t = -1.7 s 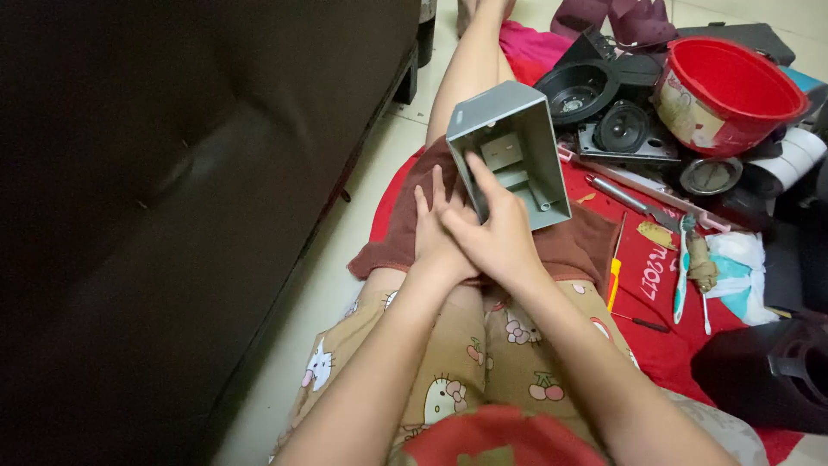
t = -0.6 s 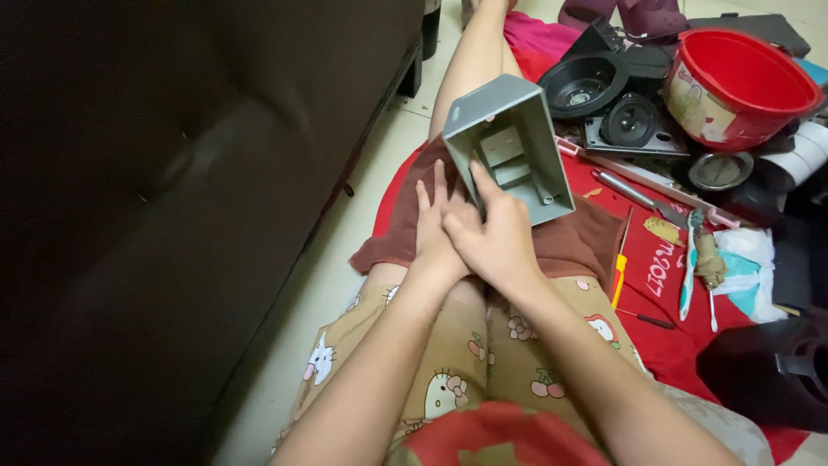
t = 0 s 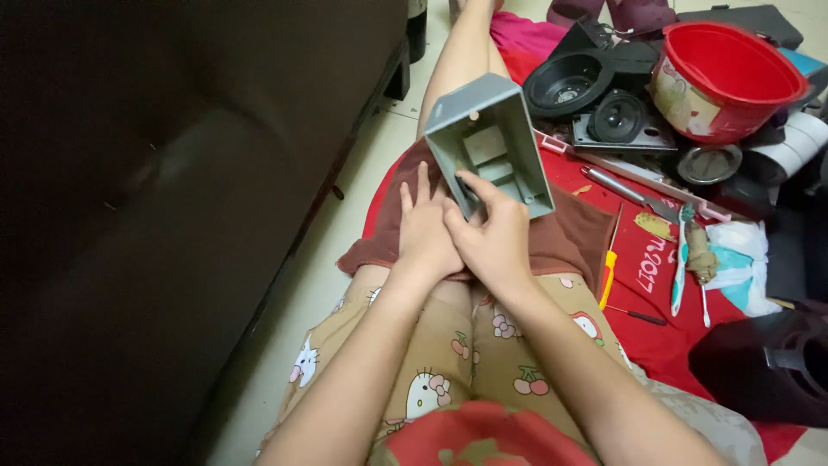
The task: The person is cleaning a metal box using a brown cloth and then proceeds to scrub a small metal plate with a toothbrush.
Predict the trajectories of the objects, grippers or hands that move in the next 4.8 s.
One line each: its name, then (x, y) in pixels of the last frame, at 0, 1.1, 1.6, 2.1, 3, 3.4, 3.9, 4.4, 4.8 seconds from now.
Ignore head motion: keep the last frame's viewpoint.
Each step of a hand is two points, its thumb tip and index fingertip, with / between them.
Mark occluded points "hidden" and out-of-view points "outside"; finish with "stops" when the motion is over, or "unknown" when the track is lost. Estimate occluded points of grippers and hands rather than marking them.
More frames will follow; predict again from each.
small black and tan sandpaper piece: (468, 193) (469, 189) (472, 191) (477, 188) (476, 191) (474, 191) (480, 188) (478, 179) (464, 172)
left hand: (475, 227)/(469, 183) (468, 228)/(467, 182) (462, 231)/(470, 183) (465, 232)/(469, 181) (478, 215)/(471, 178) (478, 215)/(470, 176) (478, 216)/(462, 175) (481, 208)/(461, 173) (475, 215)/(461, 174)
right hand: (449, 209)/(457, 175) (445, 206)/(456, 172) (447, 208)/(460, 167) (442, 207)/(461, 163) (447, 201)/(463, 170) (449, 199)/(463, 176) (476, 186)/(466, 182) (486, 172)/(477, 169) (467, 182)/(463, 181)

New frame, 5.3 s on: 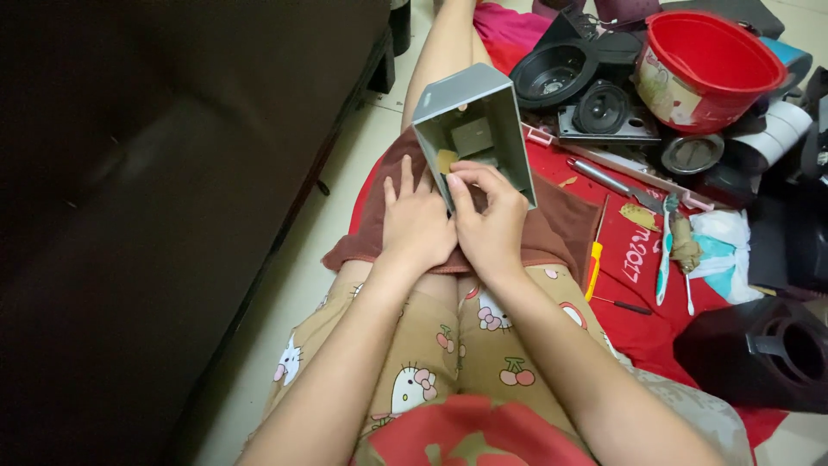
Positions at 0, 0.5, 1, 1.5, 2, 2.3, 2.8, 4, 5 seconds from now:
gray open box casing: (474, 136) (474, 133) (473, 133) (474, 134) (474, 134) (473, 135) (476, 135) (488, 135) (504, 134)
small black and tan sandpaper piece: (449, 166) (449, 164) (449, 164) (450, 166) (449, 165) (449, 164) (449, 161) (459, 153) (482, 164)
right hand: (451, 179)/(449, 180) (451, 177)/(448, 181) (453, 176)/(448, 182) (454, 179)/(449, 184) (456, 175)/(450, 180) (454, 176)/(449, 182) (459, 173)/(453, 177) (463, 168)/(460, 172) (469, 159)/(464, 160)

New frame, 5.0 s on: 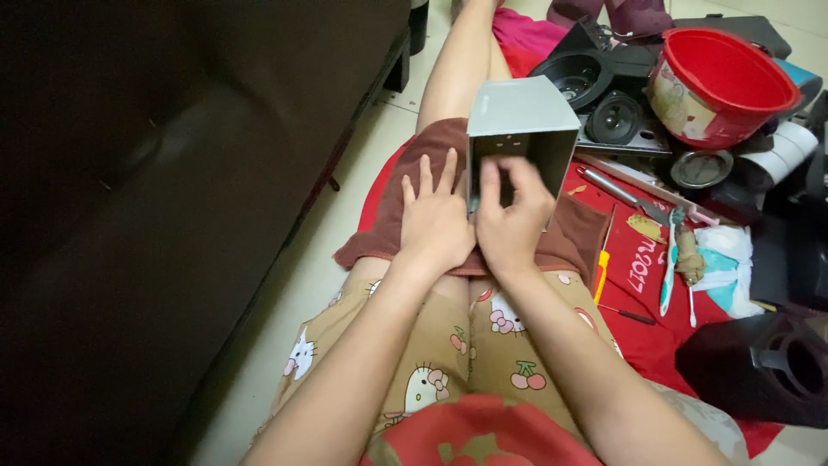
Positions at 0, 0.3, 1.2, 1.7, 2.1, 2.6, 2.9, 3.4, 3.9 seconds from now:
small black and tan sandpaper piece: (502, 168) (501, 164) (501, 157) hidden hidden hidden (499, 142) (517, 142) (495, 144)
left hand: (477, 213)/(466, 172) (477, 215)/(468, 171) (481, 215)/(469, 177) (470, 215)/(471, 173) (460, 220)/(468, 172) (461, 221)/(468, 171) (463, 222)/(468, 171) (487, 207)/(467, 174) (479, 212)/(467, 172)
right hand: (489, 162)/(484, 163) (489, 165)/(483, 166) (499, 161)/(492, 158) (483, 181)/(505, 155) (484, 184)/(497, 172) (485, 185)/(502, 148) (491, 180)/(503, 143) (507, 162)/(521, 137) (493, 174)/(498, 148)

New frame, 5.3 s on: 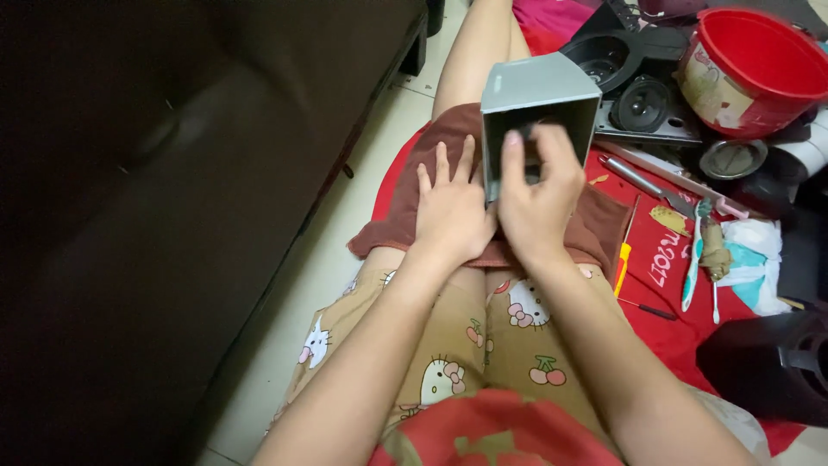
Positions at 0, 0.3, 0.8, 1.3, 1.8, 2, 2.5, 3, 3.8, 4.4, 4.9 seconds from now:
gray open box casing: (538, 119) (541, 121) (538, 120) (537, 126) (544, 159) (535, 157) (544, 159) stops
small black and tan sandpaper piece: (530, 136) (524, 137) (527, 130) (572, 103) (583, 167) (557, 189) (511, 218) (537, 203) (520, 199) (526, 191) (520, 194)
left hand: (496, 202)/(484, 161) (490, 207)/(484, 163) (492, 206)/(483, 165) (477, 147)/(486, 104) (502, 159)/(513, 125) (511, 163)/(457, 120) (511, 178)/(465, 125) (505, 174)/(461, 123) (501, 176)/(459, 126) stops
right hand: (515, 135)/(511, 138) (514, 120)/(513, 104) (518, 122)/(515, 120) (547, 120)/(545, 126) (562, 149)/(556, 148) (537, 183)/(541, 199) (498, 214)/(489, 205) (529, 196)/(519, 193) (526, 201)/(511, 201) (533, 194)/(519, 191) (530, 195)/(513, 195)

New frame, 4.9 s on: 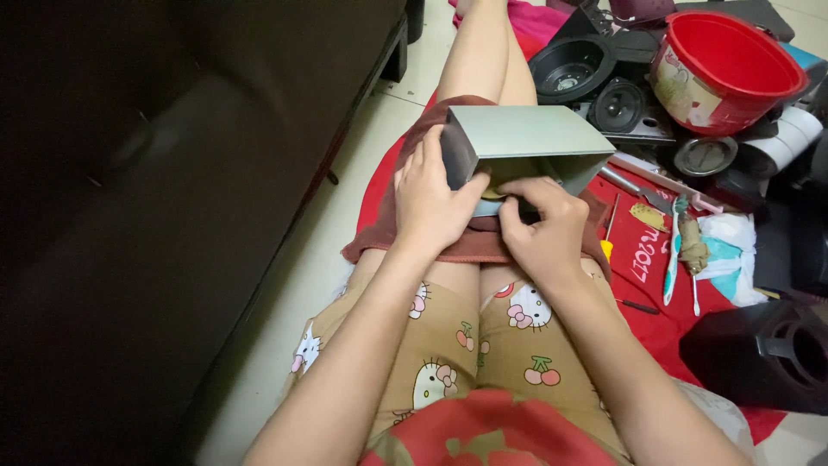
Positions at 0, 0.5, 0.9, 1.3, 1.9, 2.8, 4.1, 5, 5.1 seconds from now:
small black and tan sandpaper piece: (505, 195) (506, 195) (504, 197) (504, 195) (504, 195) (506, 196) (476, 199) (474, 198) (493, 181)
left hand: (484, 179)/(443, 130) (483, 179)/(442, 130) (482, 181)/(442, 131) (485, 176)/(443, 130) (484, 179)/(443, 130) (479, 181)/(441, 130) (454, 178)/(448, 127) stops
right hand: (514, 196)/(497, 196) (522, 197)/(505, 197) (520, 202)/(503, 202) (521, 200)/(505, 198) (523, 199)/(506, 197) (525, 198)/(507, 198) (495, 206)/(475, 199) (493, 206)/(470, 196) (510, 197)/(494, 185)

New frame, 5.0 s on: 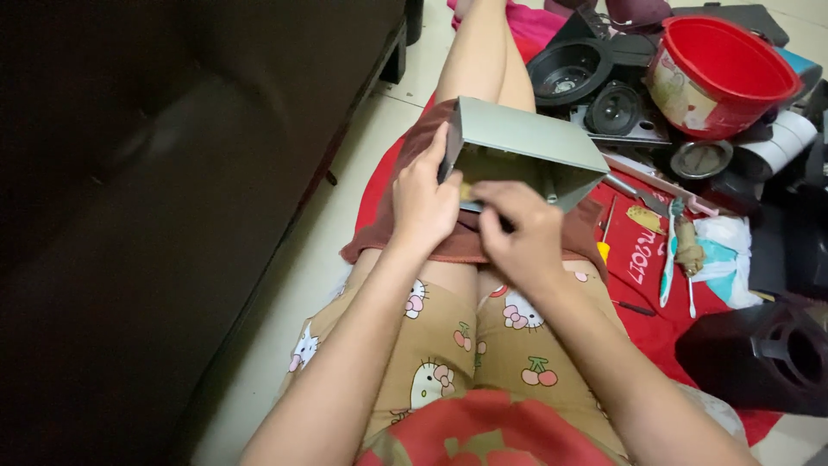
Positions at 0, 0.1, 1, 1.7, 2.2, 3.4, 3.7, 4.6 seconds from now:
gray open box casing: (521, 157) (522, 157) (525, 157) (525, 162) (520, 169) (457, 145) (445, 146) (468, 155)
small black and tan sandpaper piece: (474, 197) (493, 180) (494, 177) (507, 207) (622, 260) (643, 257) (649, 256) hidden
brown cloth: (466, 239) (466, 239) (466, 239) (466, 239) (466, 239) (540, 180) (478, 202) (499, 209)
left hand: (456, 178)/(448, 127) (455, 177)/(448, 127) (459, 179)/(450, 129) (460, 176)/(451, 132) (458, 174)/(444, 141) (439, 130)/(390, 156) (452, 143)/(390, 152) (496, 160)/(412, 139)
right hand: (492, 206)/(470, 195) (509, 197)/(494, 185) (513, 195)/(495, 181) (520, 210)/(505, 204) (642, 263)/(644, 240) (638, 79)/(623, 55) (442, 133)/(438, 142) (478, 133)/(484, 156)

